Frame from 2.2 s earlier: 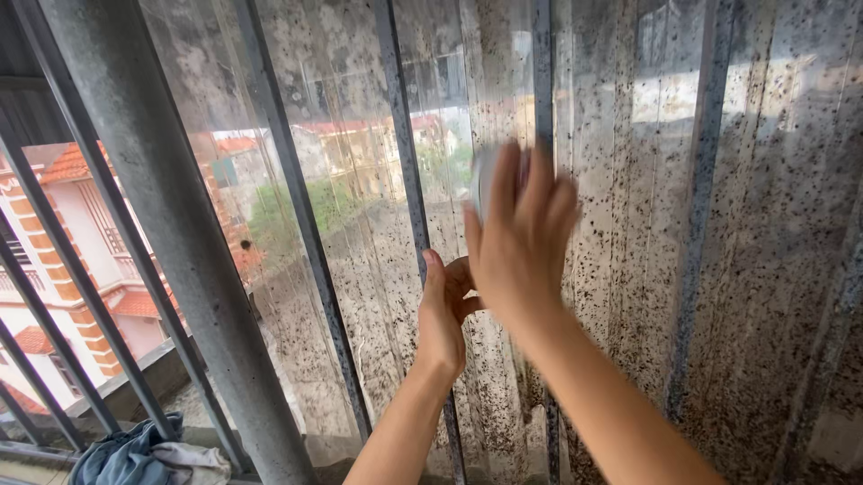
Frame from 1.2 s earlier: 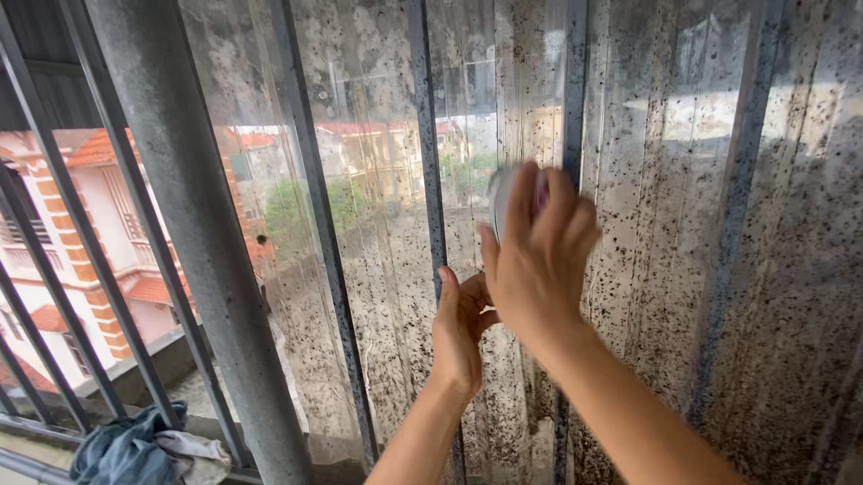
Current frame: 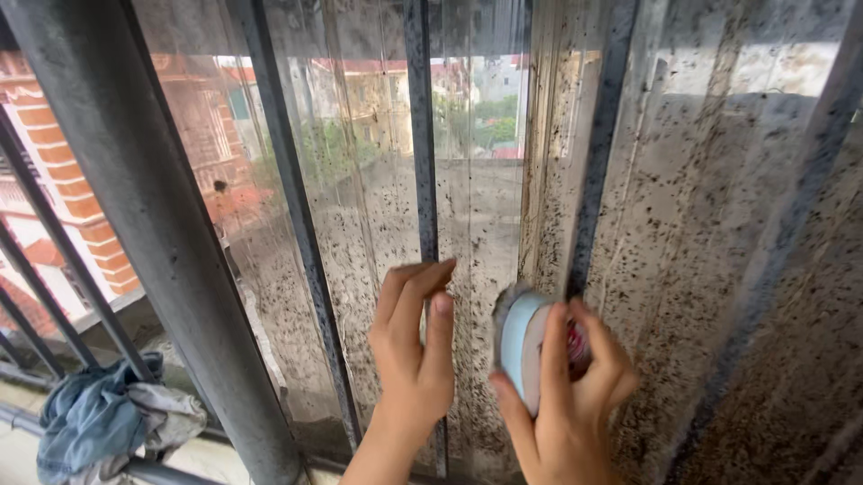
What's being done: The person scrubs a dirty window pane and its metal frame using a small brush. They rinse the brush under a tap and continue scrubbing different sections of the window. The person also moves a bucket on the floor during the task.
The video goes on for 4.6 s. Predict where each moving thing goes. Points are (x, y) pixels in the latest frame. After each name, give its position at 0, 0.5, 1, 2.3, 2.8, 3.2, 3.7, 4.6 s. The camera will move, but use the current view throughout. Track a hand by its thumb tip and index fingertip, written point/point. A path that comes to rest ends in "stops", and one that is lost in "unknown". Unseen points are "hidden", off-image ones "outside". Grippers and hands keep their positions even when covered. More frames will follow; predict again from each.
light blue oval scrub brush: (534, 348) (468, 387) (470, 346) (295, 428) (264, 322) (291, 297) (282, 278) (290, 309)
left hand: (439, 289)/(449, 263) (387, 323)/(387, 291) (370, 317)/(380, 295) (186, 325)/(241, 308) (224, 265)/(288, 276) (244, 262)/(284, 278) (258, 272)/(280, 277) (274, 266)/(293, 276)
right hand: (495, 382)/(558, 311) (437, 393)/(481, 370) (450, 356)/(478, 332) (283, 450)/(313, 401) (254, 339)/(273, 304) (286, 316)/(298, 286) (282, 292)/(273, 272) (294, 313)/(281, 305)

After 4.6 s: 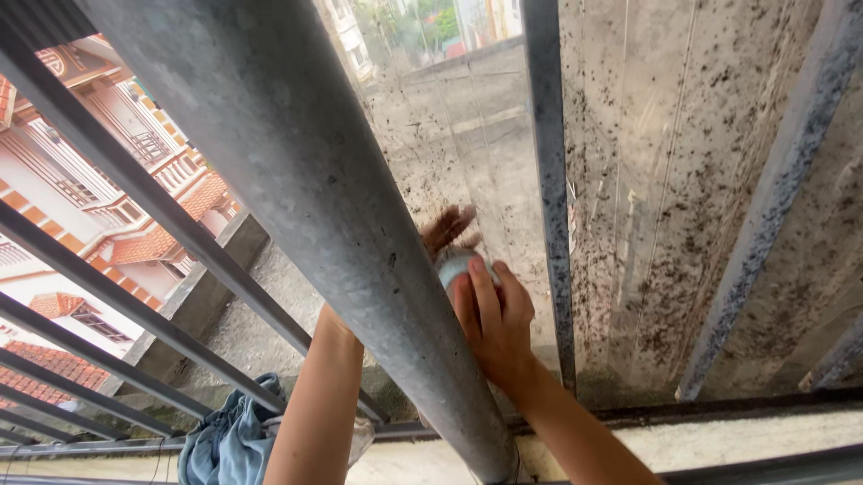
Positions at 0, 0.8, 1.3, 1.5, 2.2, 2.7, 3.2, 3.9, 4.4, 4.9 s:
light blue oval scrub brush: (462, 275) (468, 279) (460, 216) (469, 266) (428, 169) (457, 245) (494, 314) (517, 353) outside outside
left hand: (411, 228)/(440, 233) (396, 252)/(415, 256) (402, 270)/(421, 271) (409, 268)/(426, 270) (405, 274)/(425, 272) (401, 265)/(427, 260) (324, 297)/(407, 274) (360, 378)/(372, 337) outside unknown
right hand: (459, 279)/(461, 274) (474, 273)/(463, 266) (454, 246)/(465, 228) (470, 259)/(468, 245) (434, 202)/(443, 165) (447, 264)/(449, 234) (487, 328)/(483, 298) (499, 396)/(492, 316) outside/(535, 464) outside

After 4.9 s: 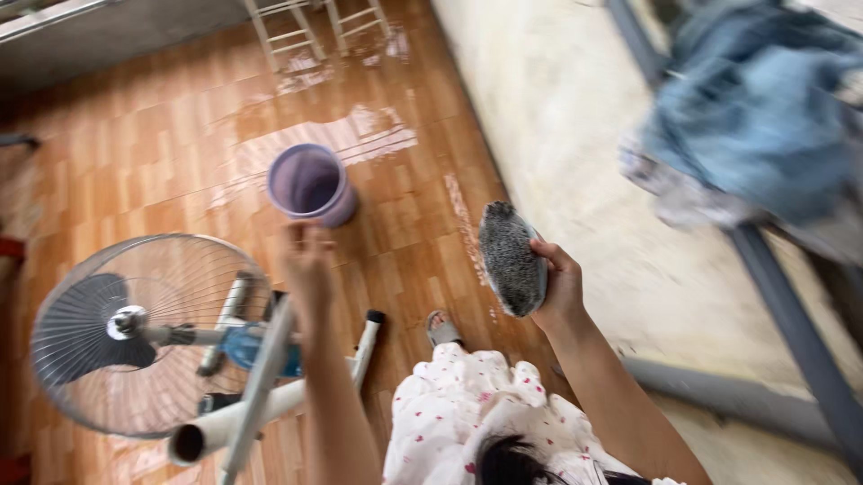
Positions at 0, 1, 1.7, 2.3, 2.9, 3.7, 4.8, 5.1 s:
light blue oval scrub brush: (512, 259) (362, 48) (345, 104) (360, 126) (353, 125) (321, 94) (339, 43) (379, 62)
purple plastic bucket: (310, 185) (310, 185) (310, 185) (297, 178) (279, 103) outside outside (302, 62)
left hand: (309, 219)/(313, 223) (282, 171)/(293, 171) (288, 204)/(294, 224) (289, 193)/(287, 196) (238, 99)/(223, 99) outside outside (264, 65)/(255, 67)
right hand: (535, 240)/(503, 216) (376, 18)/(345, 34) (356, 87)/(338, 95) (369, 108)/(353, 118) (365, 108)/(348, 118) (340, 79)/(317, 80) (357, 22)/(332, 25) (396, 47)/(376, 48)

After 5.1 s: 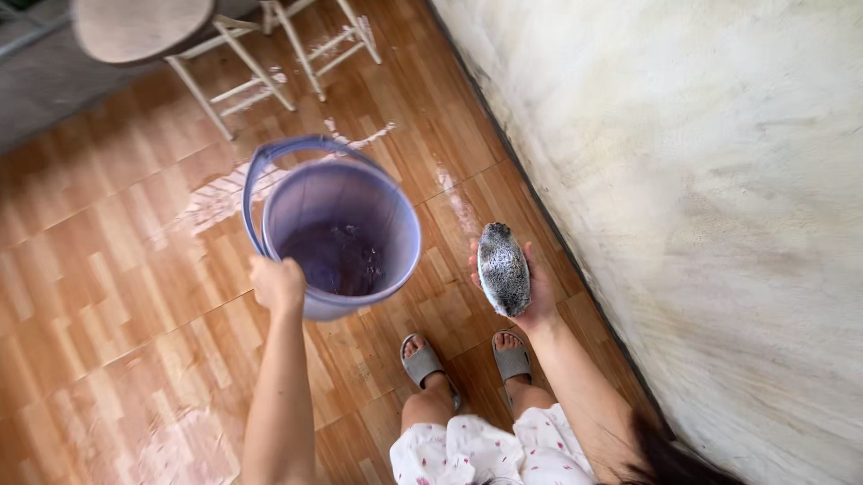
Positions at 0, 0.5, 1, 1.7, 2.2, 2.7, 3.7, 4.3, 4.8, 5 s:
light blue oval scrub brush: (503, 269) (516, 240) (674, 305) outside outside hidden hidden hidden hidden hidden
purple plastic bucket: (340, 236) (370, 276) (434, 328) hidden hidden hidden hidden hidden hidden hidden
left hand: (283, 262)/(266, 264) (372, 318)/(362, 317) (474, 237)/(489, 230) outside outside unknown
right hand: (533, 241)/(487, 236) (542, 223)/(508, 212) (748, 286)/(689, 239) outside unknown

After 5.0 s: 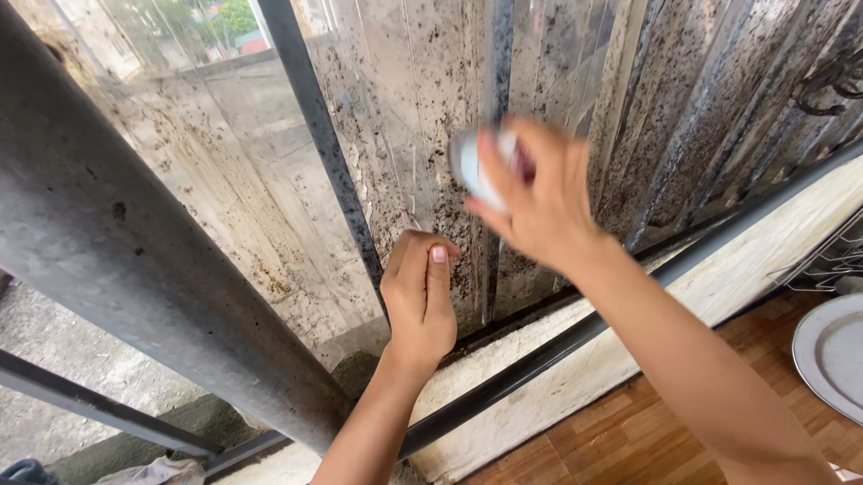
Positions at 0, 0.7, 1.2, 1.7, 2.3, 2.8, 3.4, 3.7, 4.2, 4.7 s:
light blue oval scrub brush: (483, 164) (484, 291) (493, 287) (515, 207) (508, 216) (504, 253) (512, 186) (511, 237) (517, 115) outside
left hand: (438, 249)/(451, 254) (417, 247)/(429, 255) (412, 255)/(426, 261) (396, 254)/(421, 262) (427, 229)/(448, 237) (423, 250)/(440, 262) (433, 206)/(455, 215) (439, 199)/(455, 215) (449, 112)/(443, 130) (432, 51)/(428, 31)
right hand: (471, 217)/(479, 169) (474, 308)/(462, 295) (480, 314)/(472, 280) (489, 209)/(558, 173) (490, 225)/(550, 184) (485, 255)/(538, 216) (491, 205)/(551, 159) (488, 245)/(545, 200) (494, 132)/(564, 68) (485, 20)/outside

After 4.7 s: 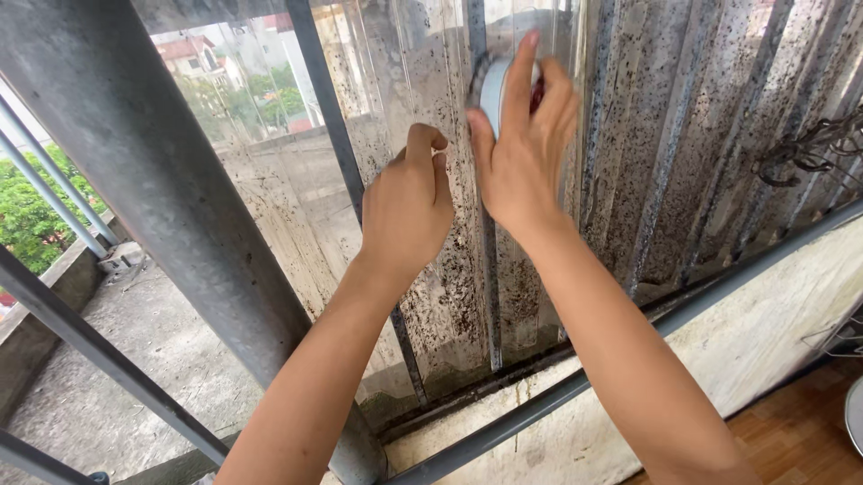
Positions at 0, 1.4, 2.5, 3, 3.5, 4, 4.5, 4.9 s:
light blue oval scrub brush: (500, 94) (499, 122) (503, 171) (446, 261) (381, 266) (371, 230) (377, 260) (379, 318)
left hand: (438, 156)/(435, 145) (436, 211)/(438, 210) (390, 269)/(402, 285) (348, 329)/(365, 330) (345, 332)/(364, 333) (344, 333)/(361, 338) (346, 343)/(359, 348) (349, 346)/(361, 351)
right hand: (478, 131)/(534, 69) (471, 154)/(530, 101) (483, 188)/(529, 150) (423, 278)/(467, 237) (357, 276)/(389, 241) (353, 244)/(382, 210) (356, 268)/(390, 233) (357, 312)/(397, 281)

